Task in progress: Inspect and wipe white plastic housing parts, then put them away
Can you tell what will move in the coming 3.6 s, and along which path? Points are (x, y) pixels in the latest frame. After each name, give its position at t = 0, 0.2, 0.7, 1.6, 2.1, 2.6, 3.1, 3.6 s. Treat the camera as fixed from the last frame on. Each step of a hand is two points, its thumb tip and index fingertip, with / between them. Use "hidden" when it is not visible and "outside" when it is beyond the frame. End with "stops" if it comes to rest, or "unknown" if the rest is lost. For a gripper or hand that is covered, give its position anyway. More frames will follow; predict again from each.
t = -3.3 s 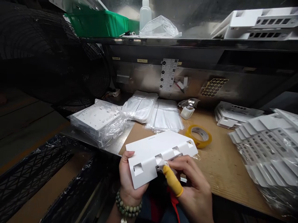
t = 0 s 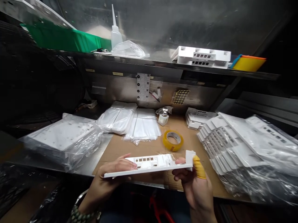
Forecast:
white plastic housing: (149, 167) (150, 166) (151, 167) (136, 157) (123, 157) (123, 166) (131, 172) (139, 159)
small white wiping cloth: (190, 157) (189, 159) (167, 168) (114, 190) (163, 161) (172, 151) (169, 141) (144, 137)
left hand: (133, 173)/(133, 174) (133, 174)/(134, 175) (117, 148)/(131, 144) (121, 146)/(130, 139) (95, 148)/(110, 140) (91, 155)/(111, 145) (102, 163)/(115, 151) (132, 153)/(126, 138)

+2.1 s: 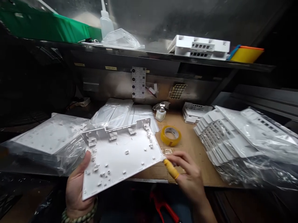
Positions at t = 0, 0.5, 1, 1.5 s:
white plastic housing: (122, 156) (122, 165) (131, 171) (138, 158)
small white wiping cloth: (163, 158) (172, 147) (169, 137) (144, 135)
left hand: (90, 149)/(107, 139) (86, 156)/(108, 145) (99, 164)/(112, 150) (131, 153)/(124, 137)
right hand: (171, 161)/(168, 157) (176, 151)/(173, 148) (174, 140)/(171, 136) (152, 143)/(149, 136)

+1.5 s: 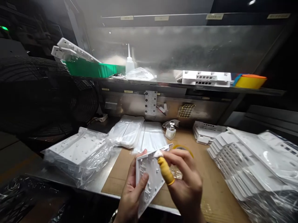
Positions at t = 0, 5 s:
white plastic housing: (151, 177) (207, 189)
left hand: (145, 170)/(138, 154) (152, 142)/(150, 142)
right hand: (165, 162)/(163, 155) (228, 208)/(222, 210)

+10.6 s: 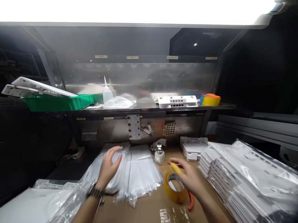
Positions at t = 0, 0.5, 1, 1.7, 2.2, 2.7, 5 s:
printed label sheet: (135, 133) (136, 135) (138, 135) (136, 134) (144, 134) (144, 129) (151, 129)
left hand: (121, 154)/(121, 149) (133, 131)/(131, 130) (135, 121)/(132, 118) (133, 126)/(131, 124) (143, 126)/(147, 128) (147, 123)/(146, 123) unknown
right hand: (174, 166)/(170, 161) (140, 131)/(141, 131) (143, 132)/(143, 134) (140, 133)/(140, 133) (145, 133)/(146, 134) (147, 124)/(147, 124) (151, 128)/(151, 129)

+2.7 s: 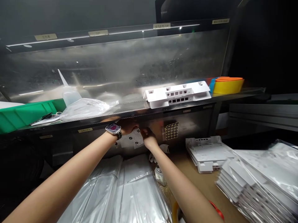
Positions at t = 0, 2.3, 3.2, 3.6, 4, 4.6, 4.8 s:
printed label sheet: (135, 139) (144, 137) (152, 137) (148, 220) hidden hidden hidden
right hand: (140, 130)/(140, 129) (146, 134)/(146, 135) (151, 135)/(152, 136) (154, 183)/(151, 183) outside unknown

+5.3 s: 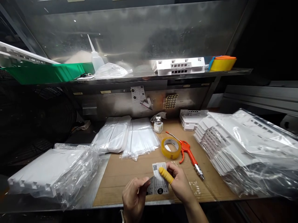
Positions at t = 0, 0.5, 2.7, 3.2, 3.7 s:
printed label sheet: (160, 178) (155, 173) hidden hidden hidden
single printed label: hidden (140, 179) (112, 161) (112, 161) hidden
translucent plastic film sheet: hidden hidden (112, 71) (90, 66) (115, 143)
left hand: (145, 183)/(148, 184) (135, 176)/(135, 178) (117, 79)/(115, 72) (84, 69)/(83, 73) (113, 144)/(110, 140)
right hand: (158, 171)/(163, 175) (155, 173)/(156, 175) (173, 142)/(175, 148) unknown

